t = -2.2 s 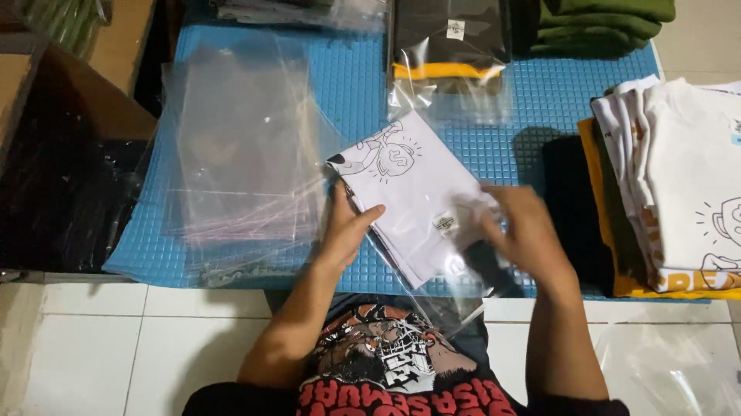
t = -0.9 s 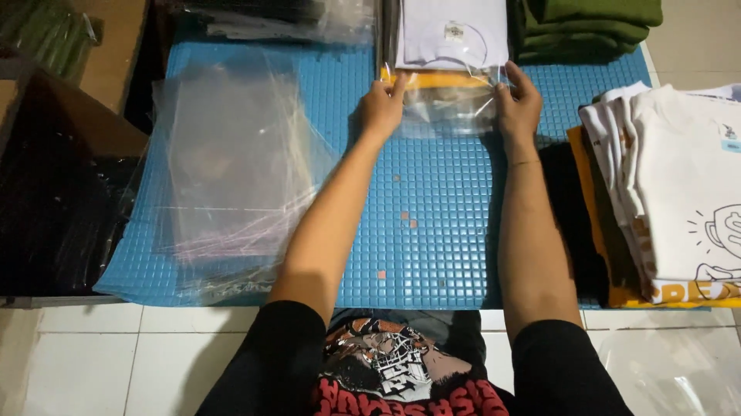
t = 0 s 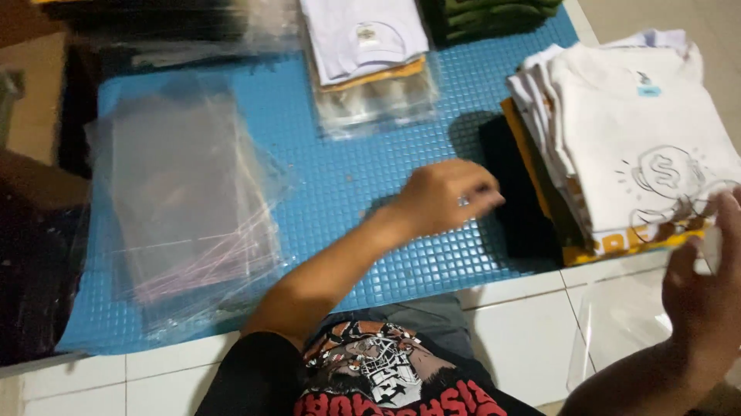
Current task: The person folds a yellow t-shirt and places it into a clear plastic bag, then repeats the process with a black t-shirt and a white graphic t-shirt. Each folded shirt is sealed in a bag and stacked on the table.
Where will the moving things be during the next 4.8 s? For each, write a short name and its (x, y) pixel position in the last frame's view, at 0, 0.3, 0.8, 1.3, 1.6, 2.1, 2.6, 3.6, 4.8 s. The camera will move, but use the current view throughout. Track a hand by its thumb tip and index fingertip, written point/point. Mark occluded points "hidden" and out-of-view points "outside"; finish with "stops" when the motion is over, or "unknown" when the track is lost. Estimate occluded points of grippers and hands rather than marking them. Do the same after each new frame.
cream t-shirt with yellow graphic: (643, 141) (643, 141) (627, 125) (353, 213) (356, 217) (359, 219) (370, 209) (361, 174) (357, 161)
left hand: (499, 197)/(493, 196) (601, 240)/(627, 188) (576, 176)/(581, 124) (284, 184)/(329, 178) (318, 233)/(305, 199) (347, 164)/(351, 135) (339, 256)/(353, 230) (218, 234)/(208, 203) (241, 258)/(233, 256)
right hand: (700, 245)/(721, 195) (698, 226)/(695, 180) (673, 155)/(673, 139) (379, 282)/(365, 238) (363, 234)/(373, 218) (386, 184)/(394, 164) (397, 187)/(403, 172) (388, 193)/(390, 180) (383, 178)/(386, 168)

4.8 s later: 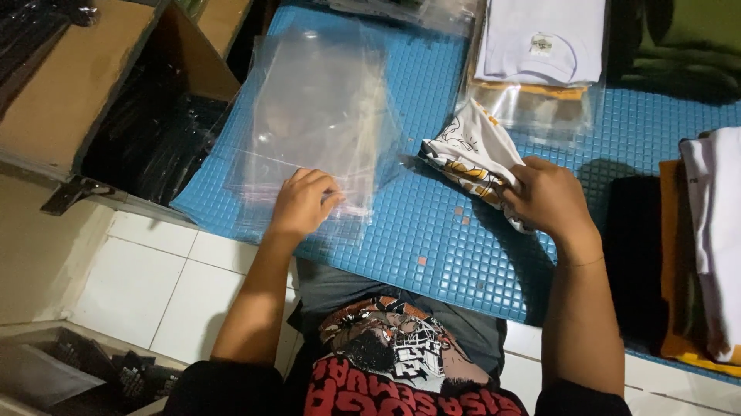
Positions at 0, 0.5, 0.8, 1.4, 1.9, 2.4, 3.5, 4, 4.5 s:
cream t-shirt with yellow graphic: (477, 164) (483, 151) (444, 197) (438, 181) (446, 163) (448, 155) (435, 162) (447, 150) (472, 149)
clear plastic bag: (315, 125) (316, 124) (318, 126) (330, 120) (337, 119) (341, 117) (338, 117) (359, 106) (436, 69)
left hand: (339, 201)/(334, 196) (324, 183)/(325, 178) (348, 189)/(339, 169) (390, 169)/(396, 155) (413, 166)/(424, 159) (412, 153)/(426, 143) (363, 151)/(373, 134) (434, 161)/(445, 146) (513, 215)/(510, 162)
right hand: (502, 190)/(509, 182) (507, 186)/(516, 180) (479, 226)/(473, 222) (464, 213)/(469, 203) (472, 202)/(477, 189) (471, 199)/(475, 186) (473, 198)/(475, 190) (469, 191)/(473, 181) (492, 178)/(481, 180)

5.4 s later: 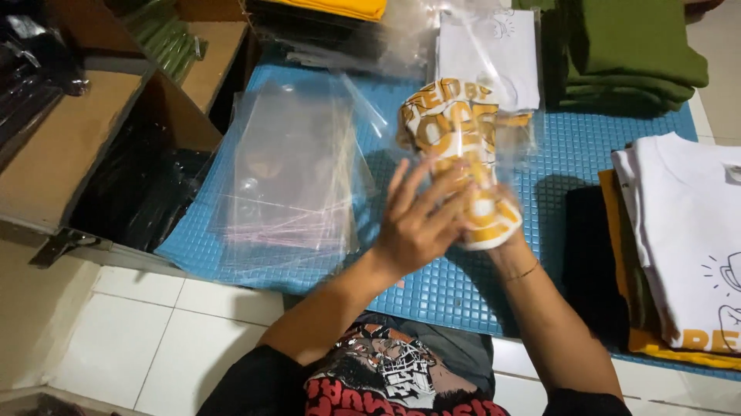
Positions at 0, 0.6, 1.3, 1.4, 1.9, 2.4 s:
cream t-shirt with yellow graphic: (463, 159) (486, 151) (433, 209) (424, 245) (438, 242) (439, 230)
clear plastic bag: (434, 92) (477, 128) (483, 237) (473, 255) (466, 256) (469, 245)
left hand: (475, 223)/(475, 188) (507, 263)/(518, 245) (314, 198)/(342, 201) (306, 195)/(328, 194) (370, 230)/(378, 215) (357, 225)/(361, 218)
right hand: (463, 179)/(453, 167) (488, 187)/(456, 161) (461, 253)/(478, 240) (447, 286)/(449, 240) (433, 249)/(429, 219) (406, 229)/(404, 202)

